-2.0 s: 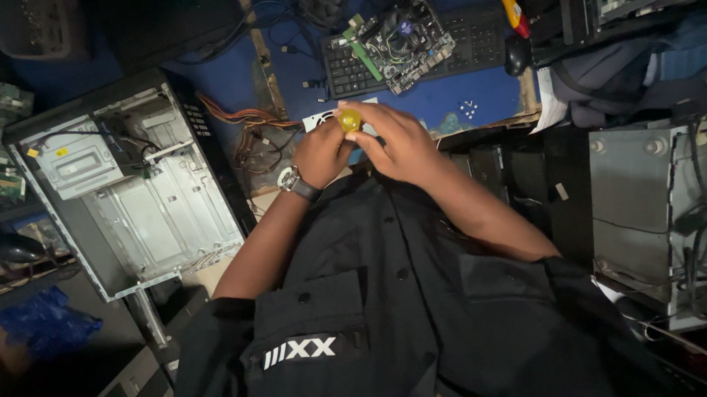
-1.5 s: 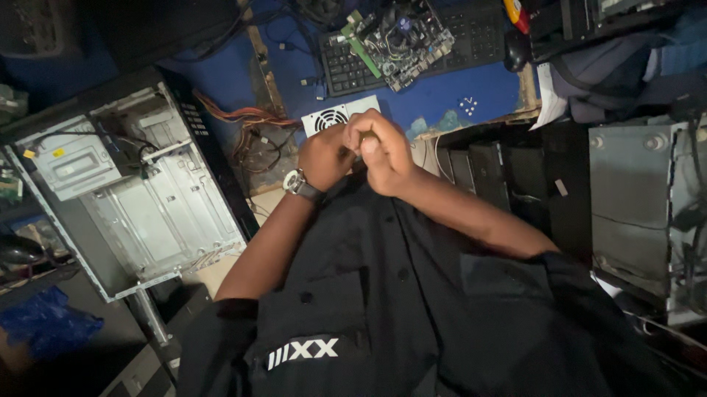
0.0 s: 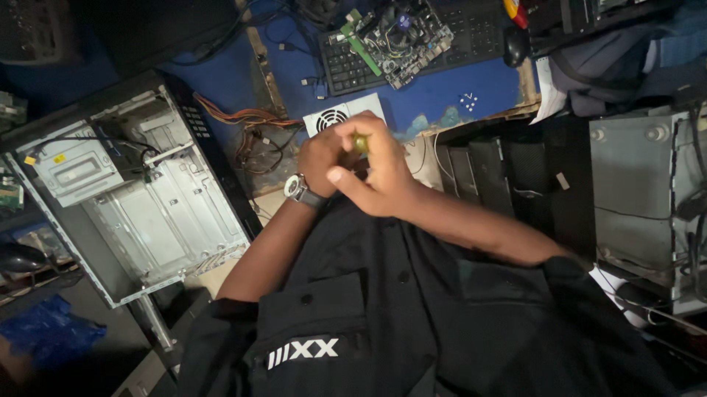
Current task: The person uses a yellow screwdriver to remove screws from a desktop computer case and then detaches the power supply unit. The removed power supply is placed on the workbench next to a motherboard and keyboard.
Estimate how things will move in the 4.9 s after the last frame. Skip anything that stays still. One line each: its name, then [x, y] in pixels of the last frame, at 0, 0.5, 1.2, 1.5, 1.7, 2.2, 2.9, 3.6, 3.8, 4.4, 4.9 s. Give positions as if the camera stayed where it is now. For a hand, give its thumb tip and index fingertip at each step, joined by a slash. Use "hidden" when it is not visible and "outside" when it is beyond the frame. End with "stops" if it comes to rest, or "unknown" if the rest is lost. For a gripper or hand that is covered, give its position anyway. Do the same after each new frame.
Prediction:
yellow screwdriver: [360, 144] [366, 132] [373, 164] [358, 138] [362, 134] [358, 130] [326, 144] [282, 154] [285, 154] [303, 143] [318, 136]
left hand: [362, 149]/[357, 140] [360, 140]/[357, 131] [369, 163]/[372, 137] [360, 146]/[353, 130] [360, 150]/[357, 130] [353, 138]/[352, 128] [337, 145]/[332, 135] [307, 162]/[294, 160] [309, 163]/[299, 160] [317, 168]/[305, 163] [325, 170]/[316, 162]
right hand: [344, 168]/[351, 151] [352, 140]/[356, 134] [338, 173]/[365, 167] [340, 154]/[352, 139] [346, 145]/[355, 117] [374, 152]/[368, 97] [370, 143]/[368, 128] [363, 134]/[367, 132] [365, 132]/[367, 130] [446, 108]/[445, 104] [482, 95]/[485, 94]

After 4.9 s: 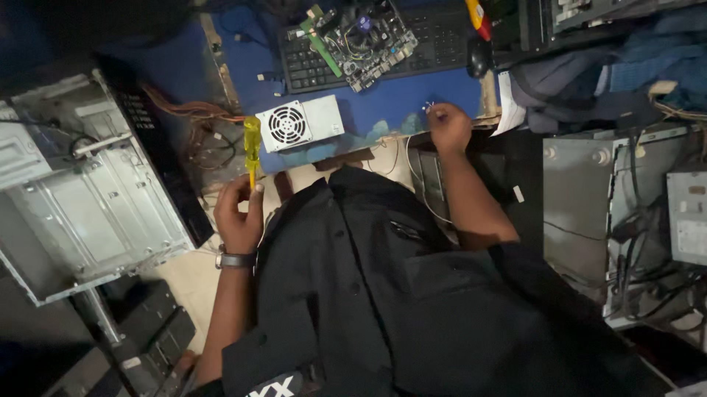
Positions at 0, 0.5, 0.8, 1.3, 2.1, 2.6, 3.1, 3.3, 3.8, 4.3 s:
yellow screwdriver: [252, 152] [233, 165] [232, 170] [229, 166] [233, 160] [298, 117] [329, 130] [331, 133] [334, 138] [329, 150]
square metal fan grille: [287, 125] [287, 125] [267, 123] [306, 111] [436, 32] [423, 30] stops
left hand: [259, 187]/[250, 178] [246, 197]/[238, 187] [240, 202]/[235, 192] [231, 198]/[227, 188] [230, 191]/[225, 181] [276, 152]/[273, 133] [322, 145]/[324, 128] [321, 146]/[326, 130] [324, 148]/[328, 136] [323, 152]/[328, 137]
right hand: [432, 112]/[435, 110] [385, 114]/[384, 107] [286, 146]/[269, 94] [304, 121]/[308, 106] [449, 44]/[457, 40] [317, 124]/[313, 91] [316, 143]/[316, 113] [320, 146]/[321, 117] [321, 152]/[321, 124] [320, 165]/[314, 133]

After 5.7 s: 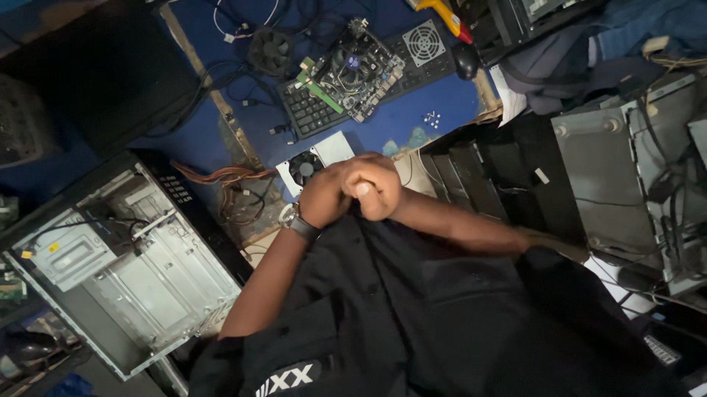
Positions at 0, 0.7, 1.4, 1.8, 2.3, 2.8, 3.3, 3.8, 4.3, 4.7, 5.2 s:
yellow screwdriver: [362, 182] [362, 160] [338, 160] [360, 167] [358, 183] [348, 179] [338, 175] [317, 183] [302, 192] [288, 188] [304, 142]
left hand: [353, 187]/[360, 174] [358, 169]/[356, 157] [348, 172]/[343, 165] [358, 183]/[355, 174] [357, 187]/[357, 171] [344, 184]/[345, 175] [340, 181]/[344, 170] [341, 180]/[337, 176] [343, 186]/[338, 181] [330, 182]/[327, 172] [302, 169]/[296, 159]
right hand: [355, 185]/[356, 189] [348, 194]/[357, 155] [333, 181]/[330, 159] [333, 176]/[354, 188] [321, 197]/[339, 192] [351, 194]/[323, 166] [355, 183]/[322, 153] [388, 164]/[386, 148] [370, 172]/[362, 176] [388, 159]/[384, 154] [443, 110]/[446, 108]

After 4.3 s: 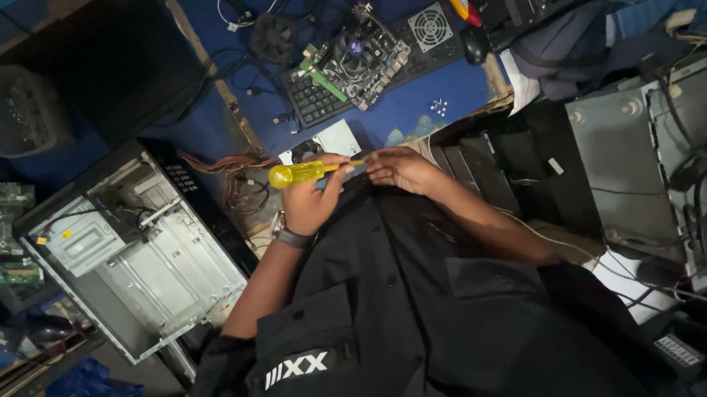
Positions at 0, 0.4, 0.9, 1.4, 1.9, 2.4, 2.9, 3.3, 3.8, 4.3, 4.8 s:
yellow screwdriver: [306, 173] [291, 169] [308, 123] [292, 117] [301, 119] [313, 153] [323, 165] [355, 109] [379, 115] [380, 118] [384, 117]
left hand: [347, 167]/[343, 161] [335, 163]/[331, 152] [306, 151]/[301, 141] [312, 163]/[288, 140] [310, 167]/[290, 141] [318, 188]/[297, 168] [310, 183]/[304, 177] [332, 150]/[333, 134] [371, 133]/[371, 119] [374, 136]/[375, 119] [376, 135]/[375, 121]
right hand: [377, 155]/[368, 160] [395, 143]/[391, 138] [453, 91]/[456, 89] [434, 92]/[433, 89] [353, 145]/[345, 106] [358, 163]/[357, 123] [361, 160]/[357, 124] [362, 136]/[357, 88] [373, 133]/[363, 91] [374, 136]/[367, 94] [377, 137]/[369, 93]

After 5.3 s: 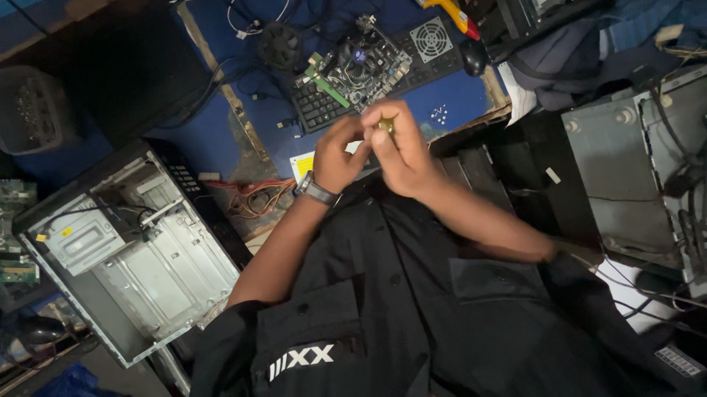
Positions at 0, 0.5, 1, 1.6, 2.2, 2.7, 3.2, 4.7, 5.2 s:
yellow screwdriver: [384, 126] [384, 131] [375, 131] [379, 114] [387, 112] [379, 106] [357, 115] [356, 136] [362, 142]
left hand: [370, 140]/[366, 127] [370, 146]/[370, 130] [348, 168]/[335, 142] [344, 163]/[330, 140] [343, 161]/[327, 141] [344, 158]/[328, 134] [364, 137]/[358, 118] [357, 150]/[353, 128] [355, 153]/[354, 139]
right hand: [374, 132]/[367, 119] [374, 129]/[371, 132] [373, 124]/[372, 133] [395, 90]/[382, 110] [421, 110]/[382, 97] [399, 101]/[370, 93] [371, 100]/[346, 108] [355, 146]/[348, 112] [343, 155]/[346, 108]

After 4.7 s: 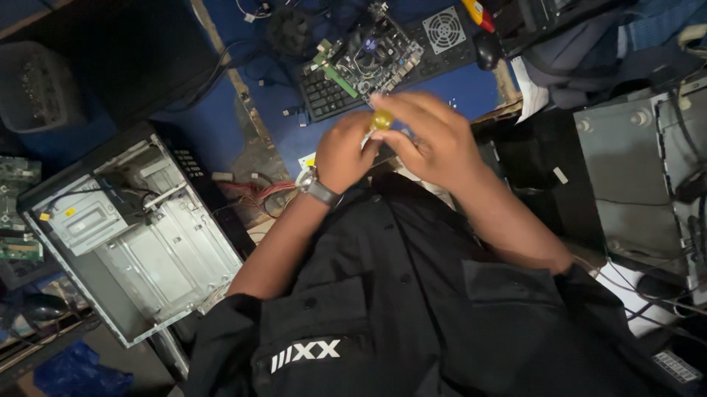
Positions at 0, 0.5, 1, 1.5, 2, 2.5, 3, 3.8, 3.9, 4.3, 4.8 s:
yellow screwdriver: [381, 121] [386, 128] [362, 124] [298, 137] [262, 158] [324, 137] [378, 107] [376, 108] [391, 91] [388, 96] [423, 75]
silver power supply unit with cables: [336, 158] [336, 158] [336, 158] [336, 158] [341, 148] [351, 139] [351, 139] [351, 139] [352, 143] [345, 146] [345, 148]
left hand: [378, 136]/[375, 114] [376, 139]/[376, 125] [372, 132]/[374, 124] [332, 135]/[329, 127] [307, 151]/[300, 146] [345, 139]/[346, 130] [376, 123]/[377, 112] [385, 137]/[369, 106] [384, 154]/[366, 113] [371, 156]/[358, 126] [368, 153]/[359, 125]
right hand: [382, 131]/[379, 95] [369, 140]/[377, 92] [413, 117]/[409, 79] [373, 143]/[373, 132] [375, 132]/[375, 128] [371, 107]/[361, 86] [381, 119]/[371, 89] [396, 107]/[370, 107] [407, 95]/[376, 95] [410, 86]/[377, 108] [453, 47]/[413, 87]

